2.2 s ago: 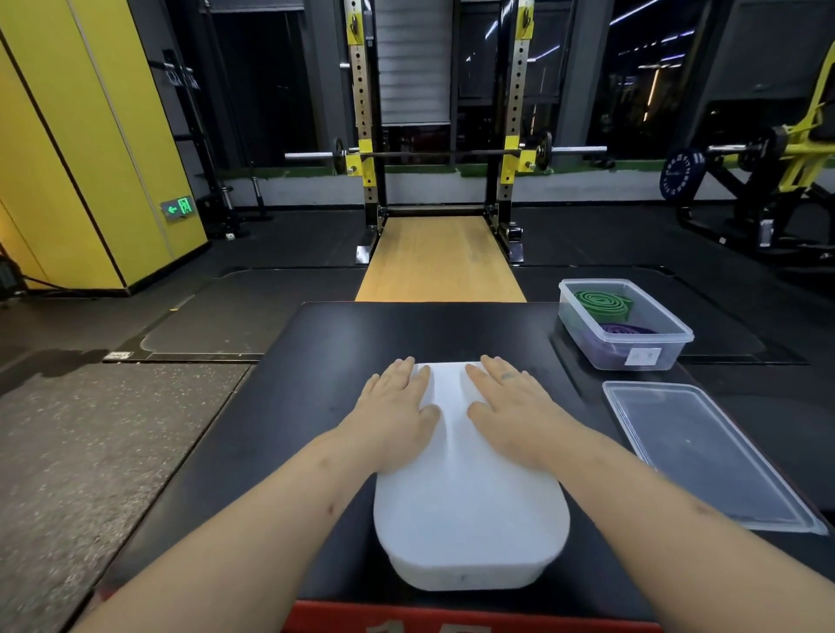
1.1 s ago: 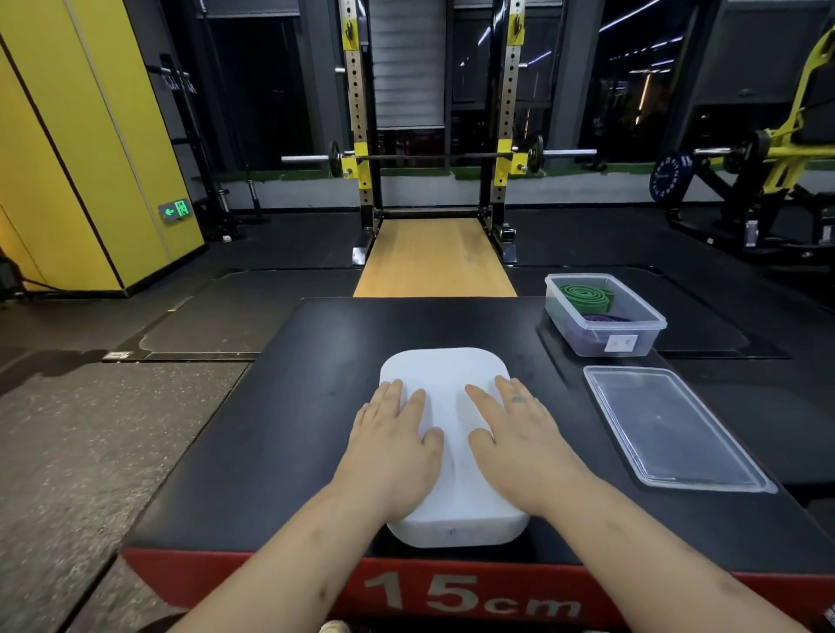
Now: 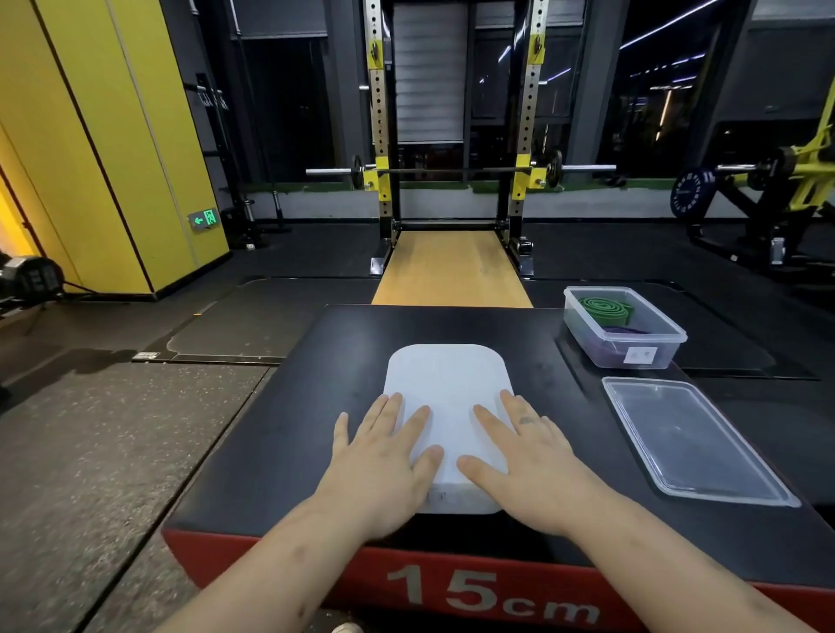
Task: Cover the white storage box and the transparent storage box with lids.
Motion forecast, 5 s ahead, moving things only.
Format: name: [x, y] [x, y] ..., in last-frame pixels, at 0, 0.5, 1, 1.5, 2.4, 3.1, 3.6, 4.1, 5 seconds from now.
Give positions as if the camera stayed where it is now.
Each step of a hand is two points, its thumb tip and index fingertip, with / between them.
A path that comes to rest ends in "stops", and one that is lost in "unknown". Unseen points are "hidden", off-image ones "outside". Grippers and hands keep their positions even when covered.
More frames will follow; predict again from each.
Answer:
white storage box with lid: [449, 420] [384, 373] [359, 336] [357, 327] stops
transparent storage box holding resistance bands: [622, 329] [622, 329] [622, 329] [622, 329] [622, 329] [613, 330] [599, 349] [542, 362] [513, 446]
transparent plastic lid: [691, 437] [691, 437] [691, 437] [691, 437] [691, 437] [691, 437] [645, 515] [684, 494] [596, 420]
left hand: [431, 442]/[423, 400] [360, 383]/[361, 357] [335, 340]/[339, 322] [333, 329]/[338, 313] [544, 325]/[541, 305] [614, 341]/[612, 325] [590, 345]/[576, 340] [528, 370]/[517, 371] [508, 462]/[455, 466]
right hand: [464, 454]/[478, 399] [383, 389]/[405, 354] [354, 342]/[373, 320] [353, 331]/[371, 312] [570, 330]/[576, 303] [638, 358]/[642, 366] [615, 406]/[629, 407] [629, 405]/[628, 404] [569, 373]/[580, 377]

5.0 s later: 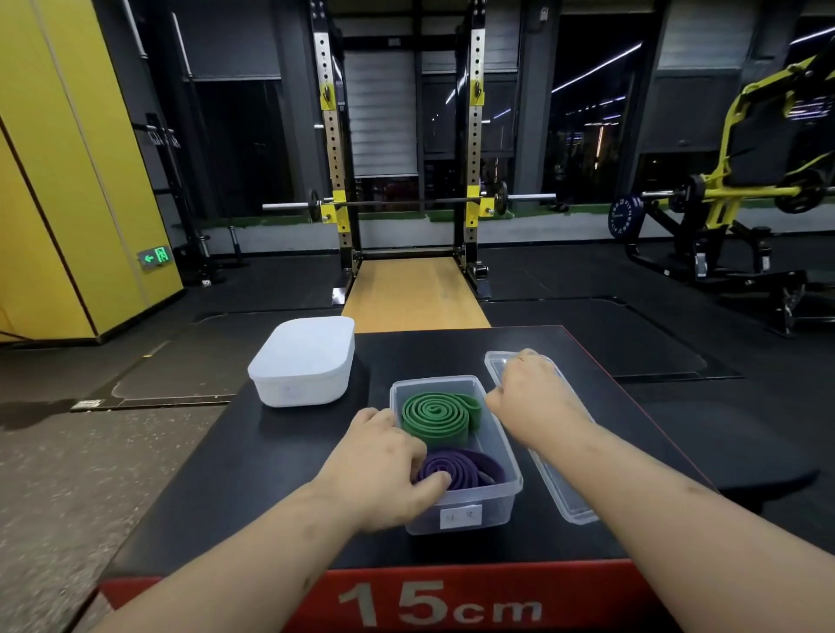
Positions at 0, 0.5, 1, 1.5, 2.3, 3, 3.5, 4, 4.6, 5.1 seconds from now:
transparent plastic lid: [548, 431] [497, 323] [451, 407] [448, 431] [449, 433] [448, 434] [446, 437] [450, 435] stops
left hand: [443, 470]/[396, 480] [448, 366]/[446, 338] [420, 407]/[408, 374] [410, 430]/[406, 406] [409, 430]/[401, 436] [441, 443]/[428, 423] [439, 426]/[415, 396] [426, 408]/[414, 381] [429, 398]/[422, 375] [428, 397]/[431, 368]
right hand: [498, 384]/[509, 387] [534, 254]/[527, 263] [487, 382]/[485, 387] [486, 407]/[486, 416] [492, 401]/[486, 408] [468, 427]/[462, 409] [467, 418]/[464, 390] [456, 399]/[459, 378] [455, 398]/[450, 371] [451, 397]/[442, 369]

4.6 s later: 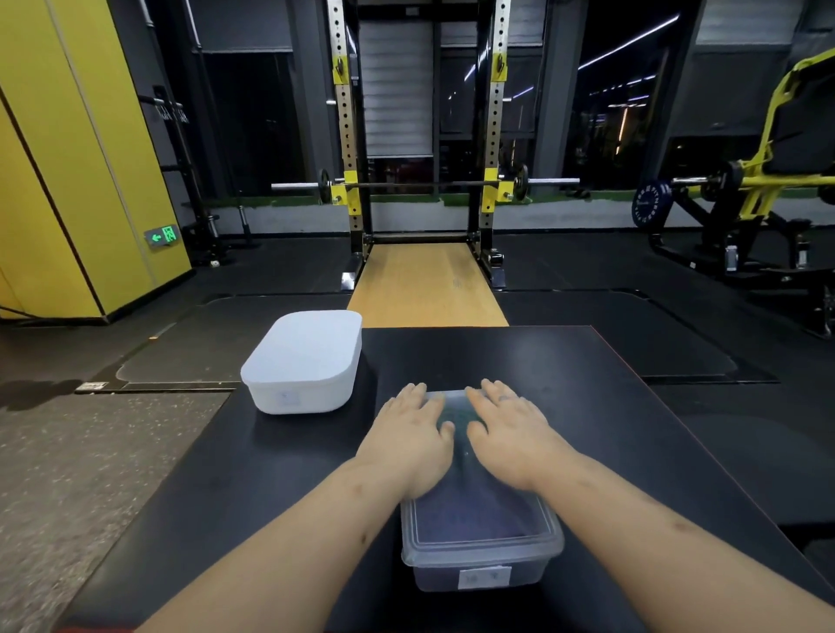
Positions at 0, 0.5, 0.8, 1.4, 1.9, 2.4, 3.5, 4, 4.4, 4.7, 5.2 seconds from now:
left hand: [446, 419]/[438, 388] [445, 417]/[448, 381] [446, 418]/[450, 382] [442, 420]/[432, 385] [448, 442]/[440, 402] [454, 467]/[449, 424] [464, 489]/[448, 431] [454, 460]/[433, 408] [451, 443]/[430, 399] [444, 417]/[428, 384] [442, 414]/[433, 376]
right hand: [476, 419]/[470, 384] [472, 418]/[461, 382] [470, 418]/[457, 383] [486, 423]/[471, 383] [494, 439]/[475, 399] [482, 470]/[475, 420] [497, 487]/[480, 428] [491, 461]/[479, 411] [486, 442]/[476, 396] [486, 418]/[478, 379] [480, 414]/[471, 377]

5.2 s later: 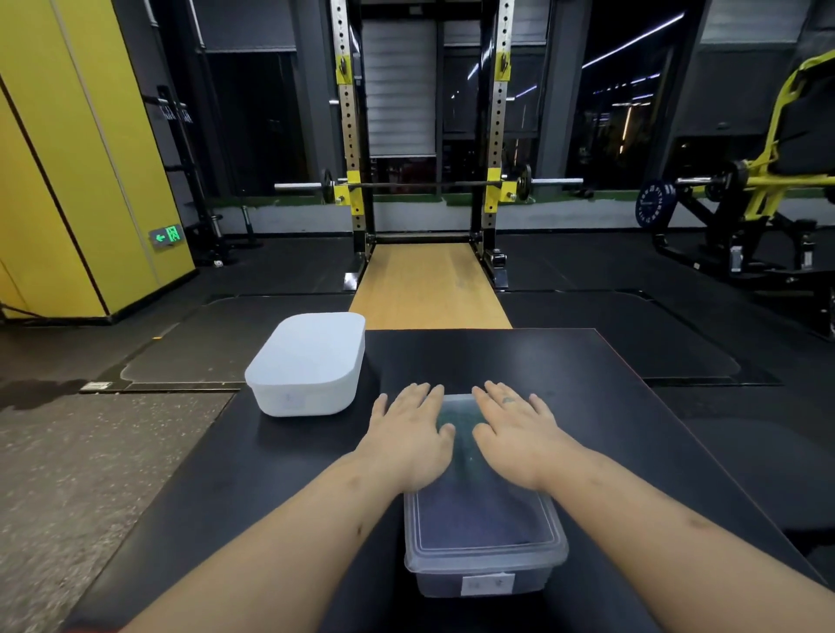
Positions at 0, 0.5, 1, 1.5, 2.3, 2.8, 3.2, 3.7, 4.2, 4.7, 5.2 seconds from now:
transparent storage box holding resistance bands: [479, 504] [478, 505] [478, 507] [476, 508] [476, 515] [475, 514] [474, 512] [475, 508] [517, 452] [564, 398] [583, 363]
transparent plastic lid: [478, 478] [477, 479] [477, 480] [474, 481] [474, 486] [474, 486] [473, 487] [474, 484] [516, 432] [564, 381] [583, 347]
left hand: [446, 418]/[437, 380] [449, 418]/[446, 386] [452, 425]/[444, 388] [453, 440]/[447, 402] [462, 489]/[454, 438] [453, 505]/[443, 447] [438, 509]/[422, 444] [459, 514]/[429, 441] [510, 454]/[476, 401] [563, 395]/[528, 360] [583, 356]/[552, 332]
right hand: [484, 419]/[474, 381] [472, 418]/[463, 385] [483, 422]/[468, 384] [493, 439]/[476, 397] [493, 495]/[482, 437] [506, 514]/[487, 447] [512, 512]/[496, 448] [496, 517]/[498, 450] [536, 458]/[541, 408] [583, 402]/[584, 365] [599, 360]/[599, 334]

